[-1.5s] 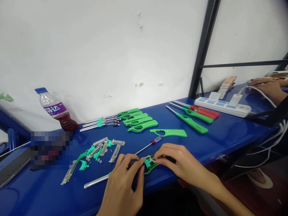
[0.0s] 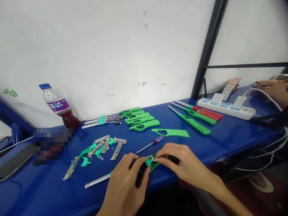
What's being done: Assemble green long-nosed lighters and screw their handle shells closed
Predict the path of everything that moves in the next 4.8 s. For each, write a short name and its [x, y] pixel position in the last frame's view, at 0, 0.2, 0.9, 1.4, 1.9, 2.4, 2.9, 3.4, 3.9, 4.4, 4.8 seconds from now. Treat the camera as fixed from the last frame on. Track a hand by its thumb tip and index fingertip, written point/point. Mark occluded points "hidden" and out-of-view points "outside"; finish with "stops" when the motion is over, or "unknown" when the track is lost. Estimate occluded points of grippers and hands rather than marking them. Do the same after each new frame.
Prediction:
left hand: [145, 165]/[148, 159] [145, 165]/[149, 160] [146, 165]/[148, 157] [146, 165]/[149, 160] [145, 165]/[149, 161] [146, 170]/[150, 162] stops
right hand: [157, 159]/[156, 161] [156, 162]/[157, 164] [154, 163]/[156, 163] [155, 160]/[157, 164] [155, 163]/[156, 166] [160, 155]/[154, 154] [156, 159]/[152, 158] [156, 158]/[151, 158] stops

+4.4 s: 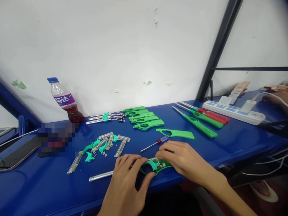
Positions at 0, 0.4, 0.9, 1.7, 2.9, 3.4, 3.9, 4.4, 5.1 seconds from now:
right hand: [164, 154]/[155, 159] [160, 158]/[155, 159] [163, 155]/[157, 159] [164, 155]/[159, 159] [154, 152]/[153, 152] [157, 149]/[154, 150] [162, 165]/[162, 167] [162, 169]/[160, 172] [162, 163]/[161, 167]

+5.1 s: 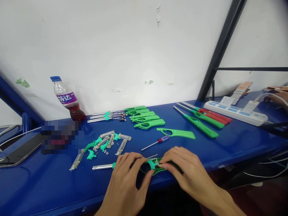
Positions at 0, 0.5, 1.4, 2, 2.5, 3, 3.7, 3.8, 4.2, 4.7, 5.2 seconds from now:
left hand: [148, 167]/[149, 163] [148, 168]/[150, 164] [148, 167]/[151, 164] [147, 168]/[151, 164] [148, 169]/[151, 159] [147, 168]/[153, 166] [148, 169]/[153, 153] [148, 169]/[152, 151] [148, 169]/[154, 152] [149, 169]/[154, 153] [147, 168]/[153, 155]
right hand: [162, 162]/[162, 166] [160, 165]/[160, 166] [162, 173]/[163, 175] [162, 173]/[163, 174] [161, 172]/[159, 164] [159, 172]/[156, 164] [161, 172]/[153, 153] [161, 172]/[152, 154] [160, 168]/[153, 157] [161, 167]/[156, 164] [160, 167]/[156, 164]

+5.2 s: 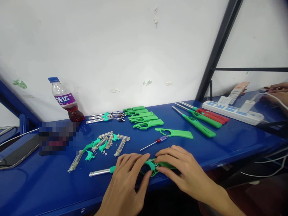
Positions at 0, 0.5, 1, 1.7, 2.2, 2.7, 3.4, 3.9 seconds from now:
clear lighter fuel tank: [120, 148] [120, 148] [120, 148] [133, 132] [133, 132] [133, 133] [129, 134] [128, 137]
small white plastic ring: [104, 152] [104, 152] [104, 152] [104, 152] [106, 153] [109, 147] [115, 136] [116, 137]
left hand: [145, 168]/[151, 155] [119, 148]/[117, 134] [112, 148]/[116, 131] [105, 143]/[109, 140] [103, 151]/[107, 153] [109, 146]/[110, 150] [118, 134]/[118, 136] [120, 135]/[117, 136]
right hand: [158, 167]/[154, 164] [160, 148]/[158, 149] [136, 131]/[134, 131] [133, 136]/[133, 136] [134, 133]/[133, 133] [135, 134]/[134, 134] [133, 135]/[126, 132] [135, 136]/[124, 134]

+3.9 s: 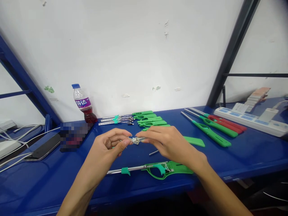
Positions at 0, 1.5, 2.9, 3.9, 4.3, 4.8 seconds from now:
open green long-nosed lighter: [153, 167] [161, 167] stops
clear lighter fuel tank: [140, 140] [165, 123] [174, 150] [174, 152] stops
left hand: [134, 137]/[130, 138] [164, 160]/[167, 161] [159, 153]/[163, 158] [160, 154]/[164, 159] stops
right hand: [146, 139]/[136, 137] [165, 126]/[160, 122] [173, 152]/[170, 154] [173, 154]/[169, 154] [173, 155]/[170, 157] [175, 157]/[172, 156]

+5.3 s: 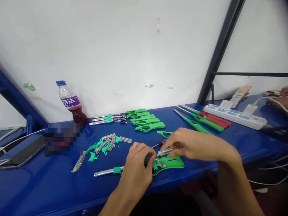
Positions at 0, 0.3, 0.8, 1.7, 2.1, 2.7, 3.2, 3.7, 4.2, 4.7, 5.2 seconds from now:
clear lighter fuel tank: [166, 152] [167, 152] [166, 151] [166, 149] [166, 148] [168, 157] stops
left hand: [152, 153]/[156, 160] [152, 154]/[156, 160] [153, 153]/[157, 160] [153, 153]/[157, 158] [151, 151]/[156, 148] [154, 169]/[155, 157] [153, 168]/[157, 163] [153, 168]/[158, 166] [155, 168]/[161, 165] stops
right hand: [166, 156]/[161, 156] [166, 158]/[161, 157] [166, 157]/[160, 156] [165, 155]/[161, 153] [165, 152]/[164, 150] [171, 156]/[164, 154] [172, 157]/[166, 157] [171, 158]/[166, 159] [172, 160]/[163, 158] stops

